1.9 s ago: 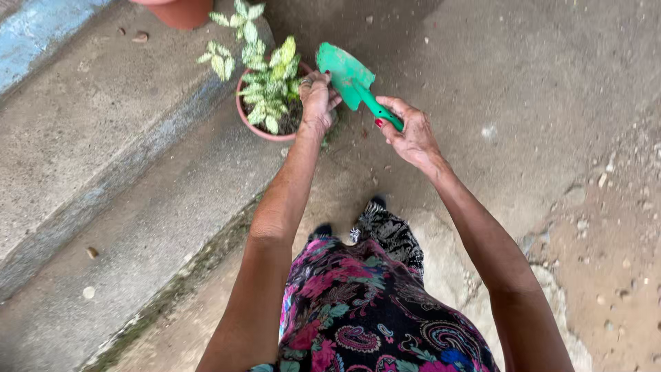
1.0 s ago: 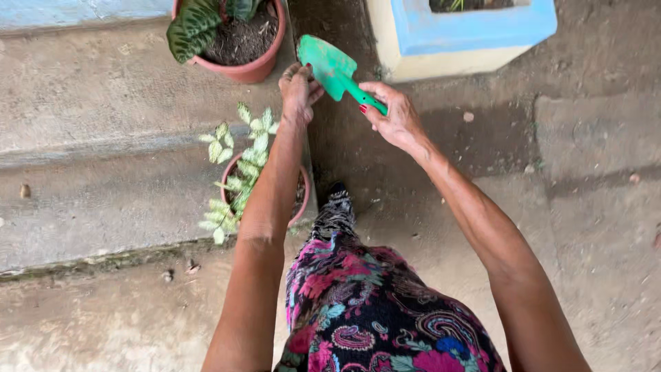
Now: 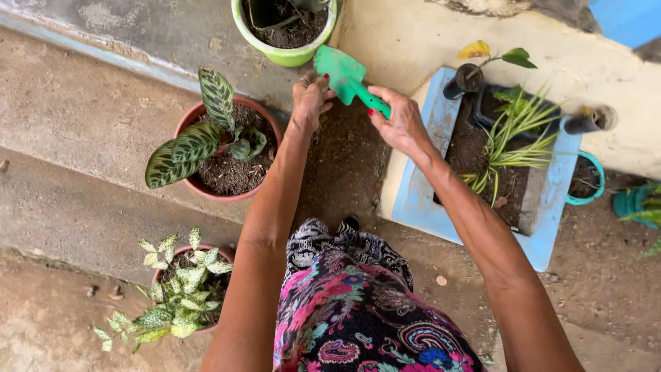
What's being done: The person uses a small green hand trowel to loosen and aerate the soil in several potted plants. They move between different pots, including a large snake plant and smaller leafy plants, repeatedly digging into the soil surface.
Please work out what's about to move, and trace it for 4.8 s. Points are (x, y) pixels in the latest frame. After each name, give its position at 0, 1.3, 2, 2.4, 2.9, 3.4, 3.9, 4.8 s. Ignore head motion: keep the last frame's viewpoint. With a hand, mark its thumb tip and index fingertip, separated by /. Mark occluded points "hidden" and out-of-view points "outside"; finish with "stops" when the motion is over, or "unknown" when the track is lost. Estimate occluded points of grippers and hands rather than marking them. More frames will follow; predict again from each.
green hand trowel: (348, 80) outside outside outside outside outside (326, 8) (297, 19)
left hand: (325, 78)/(321, 71) (263, 20)/(253, 8) (263, 13)/(255, 6) (266, 4)/(260, 31) outside outside outside (268, 6)/(260, 5)
right hand: (375, 111)/(373, 88) outside outside outside outside outside (365, 13)/(343, 15) (325, 34)/(316, 32)

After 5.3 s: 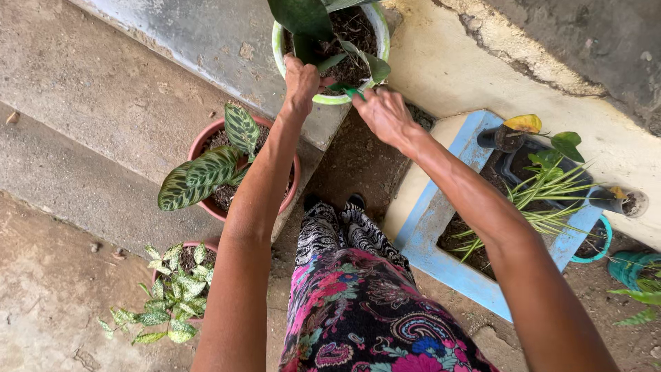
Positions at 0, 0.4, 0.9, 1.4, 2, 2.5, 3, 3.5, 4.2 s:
green hand trowel: (349, 92) (338, 96) (342, 86) (349, 89) (390, 65) outside (291, 9) (296, 1) outside
left hand: (310, 72)/(303, 61) (308, 71)/(300, 59) (305, 73)/(301, 59) (299, 80)/(292, 60) (294, 44)/outside (300, 70)/(295, 36) (296, 68)/(293, 40) (292, 67)/(293, 38) (292, 61)/(292, 41)
right hand: (382, 104)/(363, 94) (360, 115)/(349, 110) (365, 99)/(354, 86) (384, 120)/(363, 99) (431, 89)/(421, 77) outside outside outside outside

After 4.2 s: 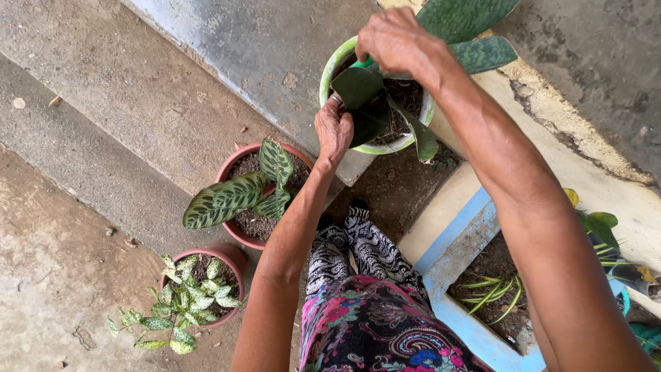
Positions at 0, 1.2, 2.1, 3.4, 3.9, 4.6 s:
green hand trowel: (364, 63) (452, 120) (449, 122) (391, 163) (376, 195) (324, 241)
left hand: (340, 118)/(343, 98) (348, 88)/(345, 86) (340, 99)/(340, 94) (340, 124)/(340, 115) (336, 192)/(327, 171) (285, 228)/(255, 214)
right hand: (378, 53)/(360, 58) (482, 147)/(472, 126) (478, 145)/(465, 134) (413, 188)/(403, 172) (397, 221)/(397, 207) (339, 258)/(340, 246)

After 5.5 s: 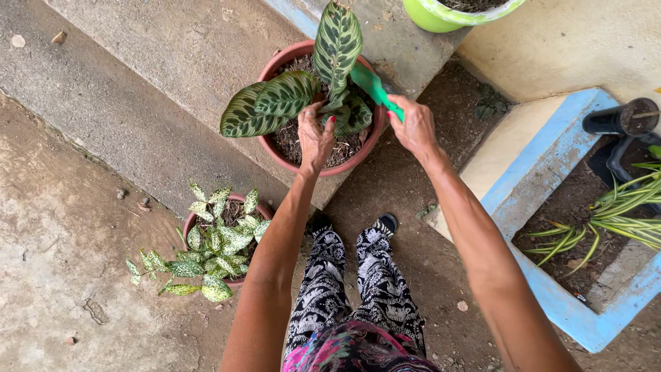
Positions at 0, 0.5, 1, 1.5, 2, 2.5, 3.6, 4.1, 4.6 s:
green hand trowel: (376, 89) (375, 79) (372, 82) (376, 99) (382, 116) (383, 122) (386, 144) (379, 146) (372, 154)
left hand: (331, 121)/(320, 104) (332, 117)/(325, 107) (331, 118)/(326, 108) (333, 123)/(311, 106) (347, 127)/(333, 130) (339, 123)/(332, 116) (331, 121)/(333, 117) stops
right hand: (392, 113)/(389, 98) (385, 98)/(380, 83) (384, 100)/(375, 83) (390, 121)/(387, 106) (397, 134)/(394, 120) (399, 142)/(398, 126) (406, 171)/(398, 153) (399, 171)/(390, 155) (396, 177)/(384, 166)

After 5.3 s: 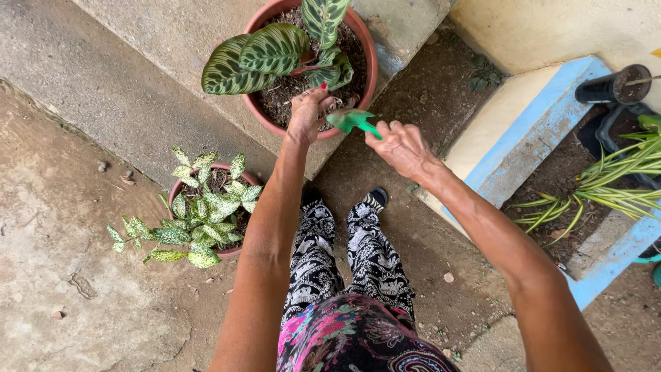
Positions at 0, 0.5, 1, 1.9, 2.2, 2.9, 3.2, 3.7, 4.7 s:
green hand trowel: (354, 121) (350, 128) (337, 124) (319, 115) (320, 126) (295, 127) (286, 136) (288, 115) (285, 114)
left hand: (322, 89)/(326, 87) (317, 92)/(315, 86) (294, 123)/(270, 116) (282, 120)/(239, 92) (281, 114)/(253, 93) (273, 132)/(261, 99) (265, 122)/(264, 103) (278, 102)/(278, 97) (289, 115)/(281, 104)
right hand: (393, 134)/(376, 130) (385, 146)/(372, 137) (372, 143)/(355, 133) (349, 141)/(333, 128) (349, 162)/(336, 145) (326, 157)/(310, 139) (315, 167)/(298, 150) (312, 143)/(298, 127) (305, 155)/(300, 136)

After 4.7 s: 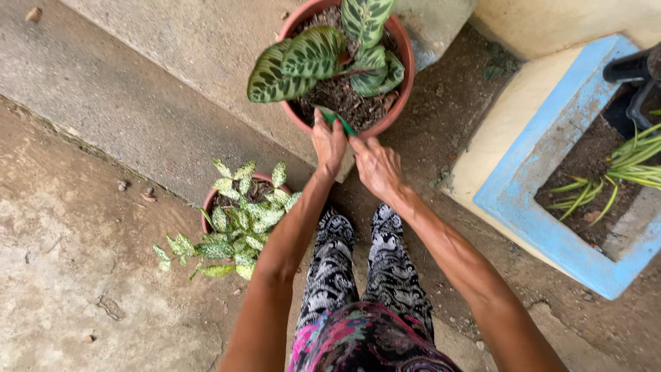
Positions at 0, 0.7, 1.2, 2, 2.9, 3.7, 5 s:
green hand trowel: (339, 121) (335, 123) (374, 69) (316, 27) (361, 4) (357, 11) (312, 32)
left hand: (336, 121)/(325, 111) (330, 112)/(310, 99) (281, 76)/(268, 66) (317, 64)/(293, 38) (340, 52)/(337, 8) (341, 64)/(337, 11) (295, 73)/(295, 62)
right hand: (361, 160)/(355, 141) (352, 142)/(344, 124) (395, 94)/(395, 72) (342, 7)/(341, 20) (386, 8)/(381, 7) (380, 18)/(374, 14) (338, 29)/(326, 38)

